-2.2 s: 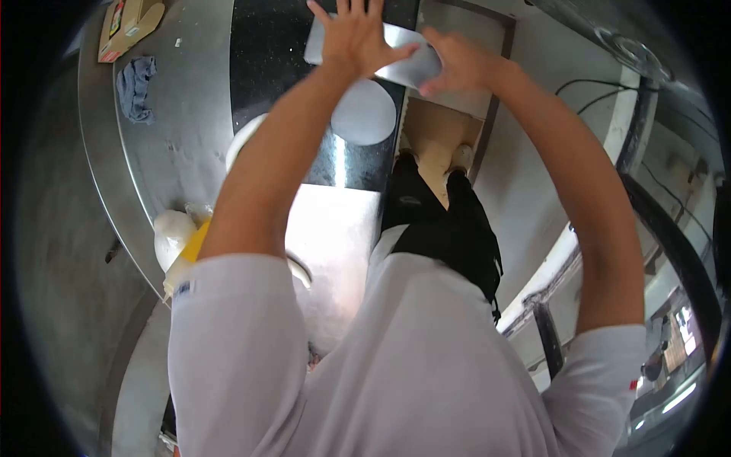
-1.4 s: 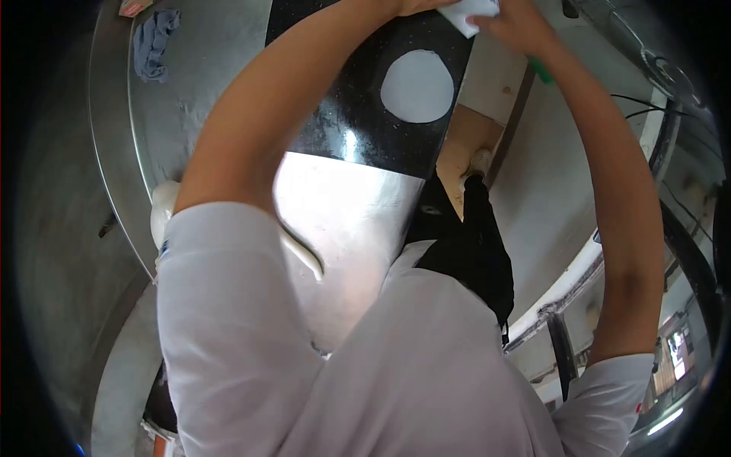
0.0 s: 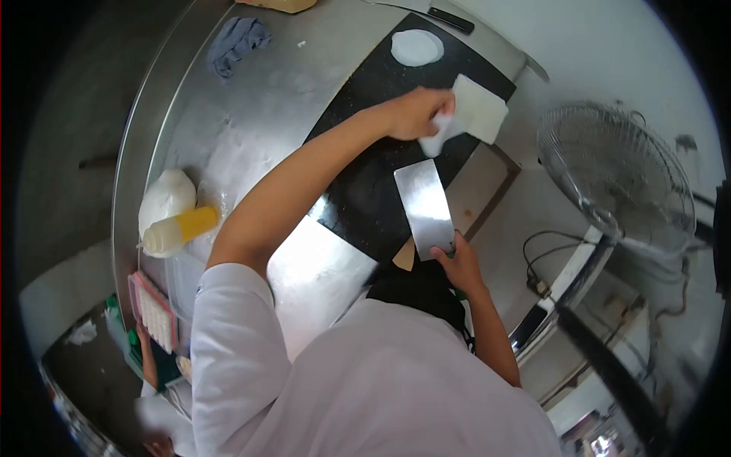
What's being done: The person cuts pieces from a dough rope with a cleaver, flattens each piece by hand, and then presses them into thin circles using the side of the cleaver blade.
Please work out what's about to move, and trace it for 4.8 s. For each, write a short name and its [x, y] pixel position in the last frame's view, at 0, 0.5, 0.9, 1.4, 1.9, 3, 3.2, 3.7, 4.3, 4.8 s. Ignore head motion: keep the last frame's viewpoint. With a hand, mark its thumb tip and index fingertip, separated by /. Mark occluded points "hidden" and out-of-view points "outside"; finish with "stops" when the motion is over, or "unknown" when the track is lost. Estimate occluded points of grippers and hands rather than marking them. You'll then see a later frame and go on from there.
cleaver with green handle: [425, 210] [443, 170] [412, 147] [350, 169] [354, 180] [500, 108] [493, 92] [514, 184] [404, 219] [404, 217]
long white dough rope: [320, 165] [320, 165] [259, 204] [254, 230] [262, 206] stops
white dough piece: [439, 133] [410, 50] [410, 50] [410, 50] hidden hidden hidden hidden hidden hidden
white dough piece: hidden hidden hidden [325, 197] [321, 202] hidden hidden [409, 207] stops
left hand: [433, 128]/[443, 110] [369, 95]/[340, 81] [333, 187]/[322, 183] [331, 205]/[316, 199] [327, 201]/[316, 200] [439, 194]/[424, 154] [441, 196]/[424, 156] [450, 156]/[436, 129] [422, 212]/[417, 166] [428, 212]/[442, 160]
right hand: [434, 245]/[445, 229] [466, 202]/[470, 190] [445, 166]/[447, 151] [387, 165]/[383, 150] [382, 205]/[388, 185] [498, 131]/[498, 137] [495, 116]/[501, 130] [510, 200]/[505, 220] [410, 246]/[425, 227] [406, 242]/[430, 213]

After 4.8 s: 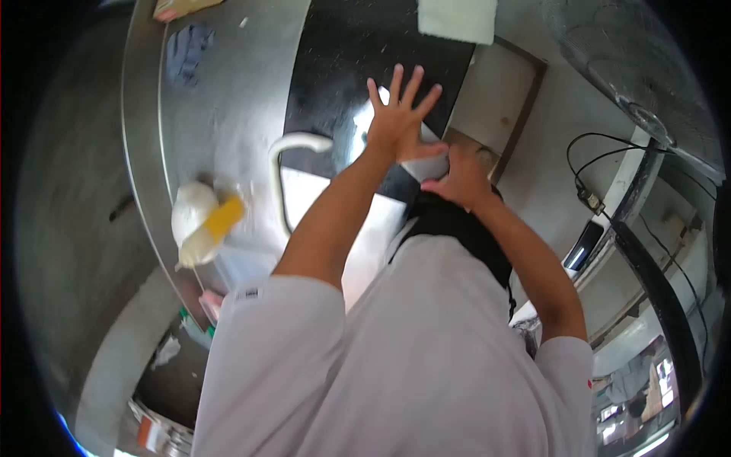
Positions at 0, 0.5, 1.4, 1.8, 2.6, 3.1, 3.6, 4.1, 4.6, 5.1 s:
cleaver with green handle: [416, 152] [432, 149] [438, 111] [438, 104] [438, 91] [452, 194] [485, 62] [429, 156] [459, 109] [457, 89]
white dough piece: [417, 140] [417, 140] [417, 140] [417, 140] [417, 140] [412, 146] [411, 138] [403, 147] [419, 23] outside
left hand: [442, 139]/[438, 78] [460, 138]/[462, 77] [462, 103]/[448, 45] [461, 94]/[440, 35] [454, 76]/[458, 19] [418, 122]/[439, 119] [420, 115]/[433, 111] [414, 138]/[415, 131] [398, 18]/[395, 1] [310, 90]/[274, 104]
right hand: [426, 178]/[445, 139] [441, 170]/[461, 129] [459, 139]/[467, 94] [460, 136]/[463, 96] [448, 112]/[454, 80] [467, 227]/[478, 202] [497, 97]/[507, 77] [445, 180]/[451, 155] [479, 140]/[488, 123] [494, 112]/[502, 101]

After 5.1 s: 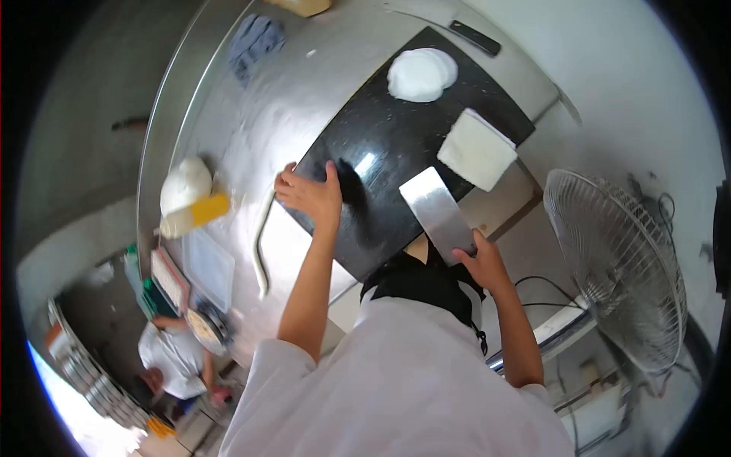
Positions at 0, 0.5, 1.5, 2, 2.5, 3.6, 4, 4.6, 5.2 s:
cleaver with green handle: [439, 216] [362, 213] [468, 275] [513, 197] [492, 163] [389, 245] [390, 243] [408, 219] [399, 236]
long white dough rope: [259, 227] [248, 236] [271, 215] stops
white dough piece: hidden hidden [362, 260] hidden hidden hidden hidden [383, 258] [383, 258]
left hand: [327, 160]/[295, 157] [325, 230]/[313, 223] [374, 241]/[371, 227] [425, 238]/[412, 191] [421, 230]/[398, 193] [412, 239]/[426, 197] [411, 248]/[438, 210] [429, 222]/[439, 172] [428, 228]/[431, 178]
right hand: [456, 248]/[469, 241] [396, 231]/[404, 216] [447, 302]/[462, 298] [484, 229]/[486, 223] [494, 178]/[499, 184] [392, 274]/[417, 251] [384, 271]/[413, 248] [413, 255]/[435, 225] [410, 268]/[432, 234]

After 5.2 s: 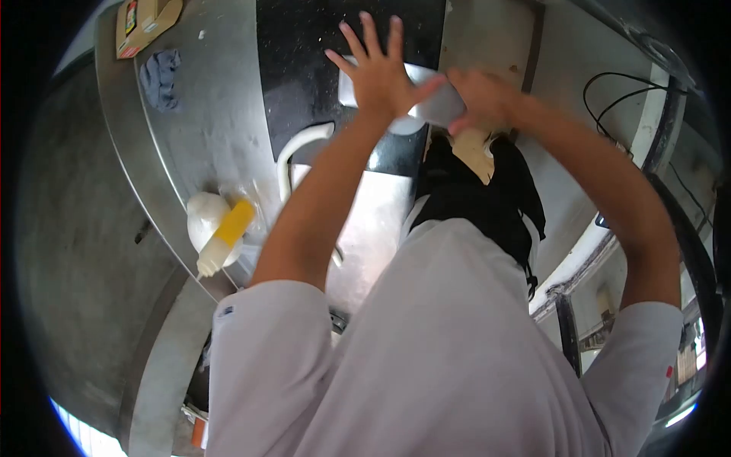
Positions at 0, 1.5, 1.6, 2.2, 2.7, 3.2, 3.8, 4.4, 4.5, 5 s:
cleaver with green handle: [413, 94] [471, 161] [495, 149] [444, 142] [436, 52] [409, 31] [398, 15] [357, 71] [354, 81] [351, 92]
long white dough rope: [283, 166] [283, 166] [283, 166] [283, 166] [283, 166] [283, 205] [281, 147] [284, 133] [285, 134] [281, 118]
white dough piece: [405, 122] [396, 116] [395, 117] [373, 111] outside outside outside hidden hidden hidden
left hand: [438, 64]/[389, 10] [398, 84]/[416, 73] [389, 88]/[399, 82] [365, 104]/[370, 90] outside [306, 131]/[290, 157] [305, 91]/[282, 85] [339, 125]/[325, 122] [337, 124]/[323, 122] [328, 124]/[315, 125]
right hand: [455, 121]/[450, 70] [491, 191]/[498, 165] [508, 185]/[517, 160] [473, 166]/[478, 136] [483, 71]/[491, 55] [459, 35]/[456, 22] [450, 27]/[451, 16] [406, 68]/[399, 42] [402, 75]/[395, 52] [396, 106]/[393, 81]

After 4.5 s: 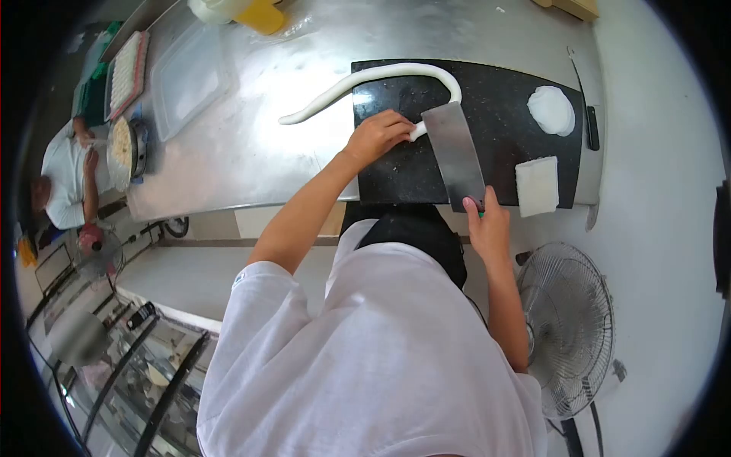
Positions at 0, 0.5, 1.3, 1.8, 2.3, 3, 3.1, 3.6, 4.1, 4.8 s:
cleaver with green handle: [456, 157] [440, 149] [553, 238] [557, 212] [484, 270] [438, 191] [450, 185] [466, 185] [472, 184] [476, 189]
long white dough rope: [380, 72] [395, 66] stops
white dough piece: [418, 130] [416, 125] hidden hidden [442, 182] stops
left hand: [408, 135]/[412, 125] [417, 135]/[418, 124] [474, 200]/[496, 167] [463, 218]/[482, 183] [516, 192]/[529, 170] [448, 209]/[493, 189] [461, 204]/[506, 189] [472, 203]/[521, 199] [481, 203]/[532, 184] [488, 207]/[533, 175]
right hand: [467, 197]/[480, 188] [436, 188]/[453, 182] [529, 252]/[522, 246] [540, 213]/[525, 222] [466, 276]/[447, 284] [412, 218]/[443, 218] [424, 210]/[456, 211] [432, 204]/[461, 209] [444, 211]/[478, 209] [450, 216]/[480, 207]

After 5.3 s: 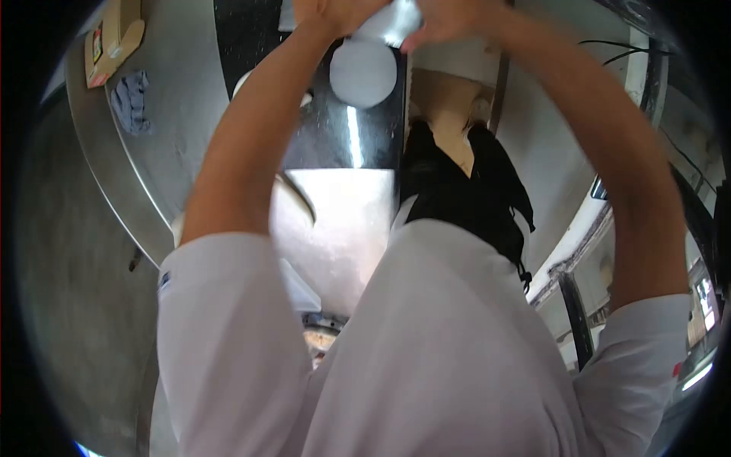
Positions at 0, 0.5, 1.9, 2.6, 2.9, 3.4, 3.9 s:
cleaver with green handle: [377, 16] [387, 6] [396, 86] [388, 15] [329, 57] [305, 108] [506, 30]
long white dough rope: [246, 82] [246, 82] [246, 82] [246, 82] [232, 145] [246, 159] [246, 143]
white dough piece: [363, 73] [363, 73] outside outside outside hidden hidden
white dough piece: hidden hidden hidden hidden hidden [294, 135] [368, 101]
left hand: outside outside outside [268, 71]/[245, 87] [301, 129]/[286, 136] [297, 135]/[285, 139] [357, 103]/[349, 81]
right hand: [408, 46]/outside [383, 11]/outside [444, 108]/[451, 84] [444, 23]/[452, 7] [379, 38]/[381, 20] [350, 89]/[343, 77] [519, 95]/[528, 81]

